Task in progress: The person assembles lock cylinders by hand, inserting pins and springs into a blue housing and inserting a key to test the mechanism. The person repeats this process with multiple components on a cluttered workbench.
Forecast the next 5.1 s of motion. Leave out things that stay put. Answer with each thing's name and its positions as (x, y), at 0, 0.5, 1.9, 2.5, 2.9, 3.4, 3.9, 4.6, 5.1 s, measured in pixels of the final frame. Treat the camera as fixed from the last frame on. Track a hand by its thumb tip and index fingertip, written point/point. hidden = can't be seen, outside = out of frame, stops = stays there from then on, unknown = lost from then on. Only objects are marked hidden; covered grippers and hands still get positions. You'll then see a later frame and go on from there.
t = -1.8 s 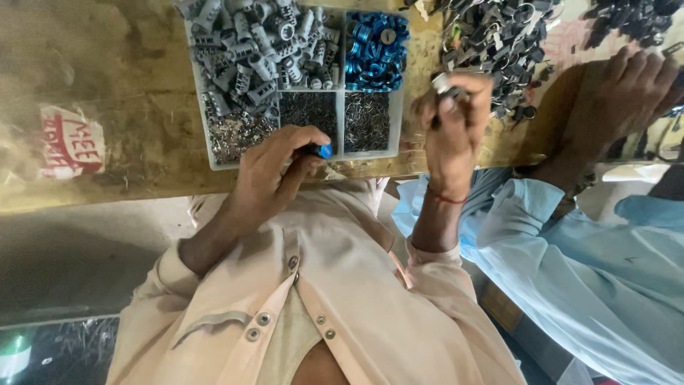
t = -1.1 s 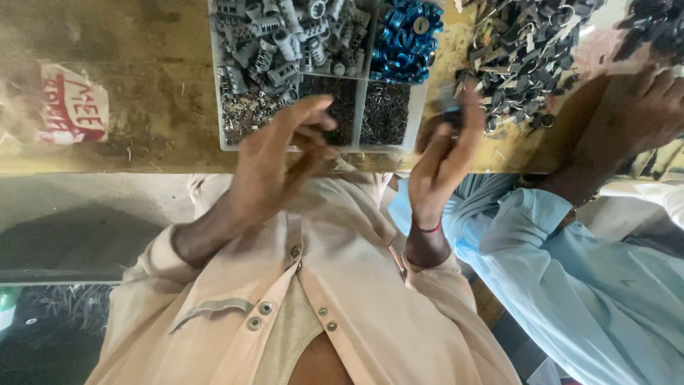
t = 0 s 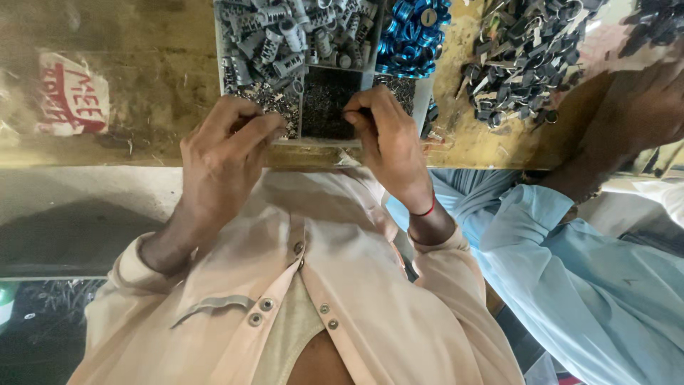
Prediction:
grey lock cylinder: hidden hidden hidden hidden hidden hidden (360, 122) (353, 131) (347, 128)
left hand: (278, 131)/(277, 121) (332, 150)/(336, 138) (330, 143)/(335, 132) (343, 144)/(349, 139) (343, 141)/(343, 131) (327, 140)/(332, 135) (330, 131)/(335, 128) (342, 137)/(334, 139) (339, 131)/(334, 128)
right hand: (354, 116)/(356, 106) (357, 139)/(345, 141) (394, 123)/(399, 118) (362, 150)/(366, 142) (357, 147)/(361, 138) (362, 87)/(368, 69) (360, 128)/(369, 101) (362, 133)/(357, 118) (359, 137)/(355, 119)

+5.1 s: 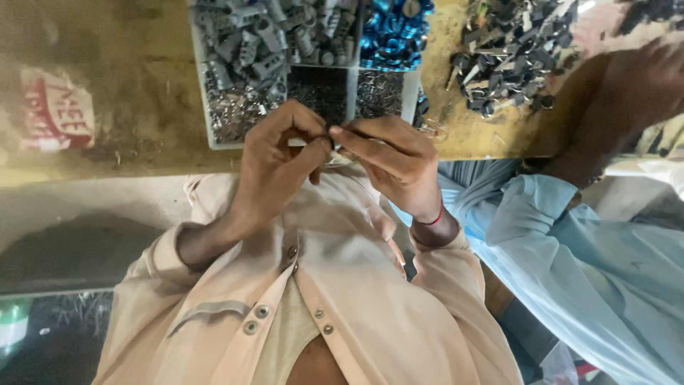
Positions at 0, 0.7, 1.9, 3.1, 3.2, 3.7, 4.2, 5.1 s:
lock cylinder with blue cap: (421, 102) (421, 102) (421, 102) (417, 32) (337, 5) hidden hidden hidden
black-headed keys on a ring: (418, 117) (418, 117) (418, 117) (426, 64) (368, 62) (313, 103) hidden hidden
grey lock cylinder: (332, 139) (297, 110) (296, 84) (311, 81) (304, 77) hidden hidden hidden
blue lock cap: hidden hidden (309, 81) (325, 81) (317, 76) hidden hidden hidden
left hand: (325, 143)/(319, 140) (291, 113)/(290, 98) (283, 116)/(291, 94) (316, 93)/(317, 54) (300, 91)/(306, 49) (295, 117)/(298, 100) (205, 79)/(192, 63) (202, 32)/(208, 11)
right hand: (345, 147)/(339, 130) (363, 7)/outside (326, 87)/(327, 71) (419, 72)/(444, 58) (350, 84)/(398, 66) (299, 132)/(304, 62) (272, 42)/(279, 30) (300, 51)/(297, 58)

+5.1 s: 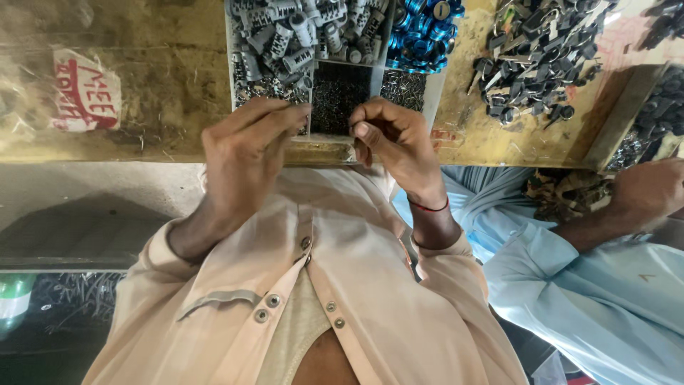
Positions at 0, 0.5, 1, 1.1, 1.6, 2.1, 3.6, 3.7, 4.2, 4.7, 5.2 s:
grey lock cylinder: hidden hidden hidden hidden hidden hidden hidden (386, 10) (360, 116) (364, 127) (355, 122)
left hand: (299, 118)/(308, 108) (300, 112)/(302, 100) (347, 138)/(354, 126) (344, 134)/(351, 123) (345, 147)/(346, 138) (348, 134)/(351, 124) (353, 142)/(352, 143) (352, 136)/(351, 135) (349, 119)/(340, 120) (348, 131)/(338, 135) (341, 125)/(345, 117)
right hand: (361, 125)/(357, 128) (355, 122)/(352, 127) (367, 134)/(352, 136) (369, 134)/(351, 135) (367, 138)/(357, 117) (407, 110)/(410, 104) outside (385, 31)/outside (365, 124)/(370, 102) (379, 113)/(366, 107) (370, 133)/(370, 117)

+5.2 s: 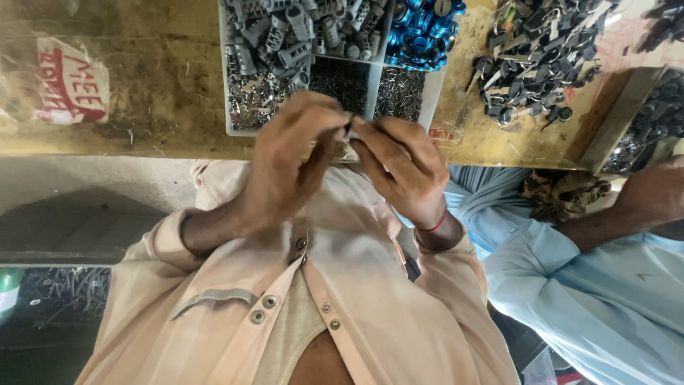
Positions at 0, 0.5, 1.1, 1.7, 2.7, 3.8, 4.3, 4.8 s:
grey lock cylinder: (348, 128) (354, 151) (351, 144) (348, 136) (338, 131) hidden hidden hidden
blue lock cap: hidden hidden hidden (358, 135) (348, 132) (359, 156) hidden hidden
black-headed keys on a ring: hidden hidden hidden (471, 82) (451, 74) hidden hidden hidden
black-headed keys on a ring: hidden hidden hidden hidden (514, 98) (367, 156) hidden hidden
left hand: (334, 131)/(338, 124) (343, 155)/(346, 150) (345, 149)/(349, 123) (349, 140)/(362, 119) (339, 141)/(353, 116) (355, 168)/(361, 144) (260, 111)/(253, 106) (245, 101)/(239, 91)
right hand: (364, 139)/(364, 125) (419, 52)/(431, 53) (354, 133)/(365, 117) (456, 101)/(477, 71) (509, 99)/(513, 97) (362, 167)/(363, 118) (398, 108)/(398, 103) (348, 85)/(346, 75)

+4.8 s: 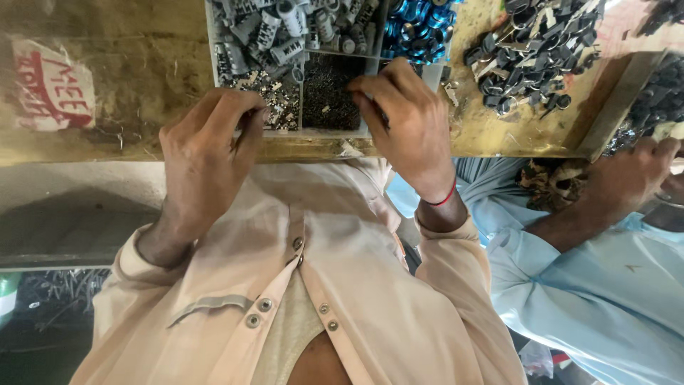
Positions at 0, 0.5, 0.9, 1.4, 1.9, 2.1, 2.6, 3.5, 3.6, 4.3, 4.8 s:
left hand: (261, 113)/(256, 105) (293, 125)/(301, 110) (326, 140)/(328, 126) (268, 107)/(274, 96) (338, 131)/(338, 97) (335, 122)/(339, 108) (276, 119)/(277, 106) (331, 133)/(334, 121) (327, 128)/(331, 117) (337, 136)/(341, 122) (350, 129)/(352, 123)
right hand: (356, 95)/(354, 86) (342, 111)/(346, 103) (343, 140)/(375, 109) (332, 117)/(334, 103) (356, 105)/(346, 106) (357, 113)/(345, 111) (336, 101)/(340, 92) (354, 119)/(348, 100) (358, 109)/(368, 103) (401, 103)/(405, 93) (363, 136)/(372, 124)

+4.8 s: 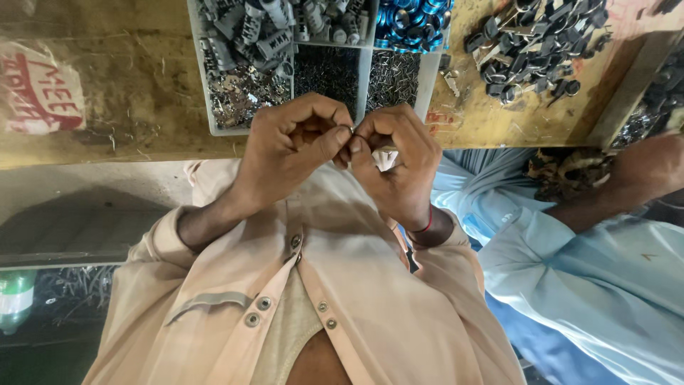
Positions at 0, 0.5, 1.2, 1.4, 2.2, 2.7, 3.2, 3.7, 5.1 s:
grey lock cylinder: hidden hidden (357, 93) (359, 124) (350, 105) (339, 124) (336, 121) (338, 116) (321, 135)
blue lock cap: hidden hidden hidden hidden hidden hidden (420, 3) (365, 113) (333, 135)
left hand: (345, 133)/(347, 126) (323, 150)/(326, 146) (332, 118)/(337, 118) (338, 127)/(336, 129) (345, 103)/(336, 101) (332, 132)/(334, 121) (327, 129)/(331, 118) (321, 137)/(336, 121) (327, 140)/(331, 116)
right hand: (358, 138)/(367, 127) (337, 148)/(344, 137) (360, 110)/(366, 84) (371, 120)/(369, 106) (379, 111)/(366, 89) (412, 18)/outside (404, 17)/(431, 0) (370, 124)/(362, 103) (446, 90)/(455, 71)

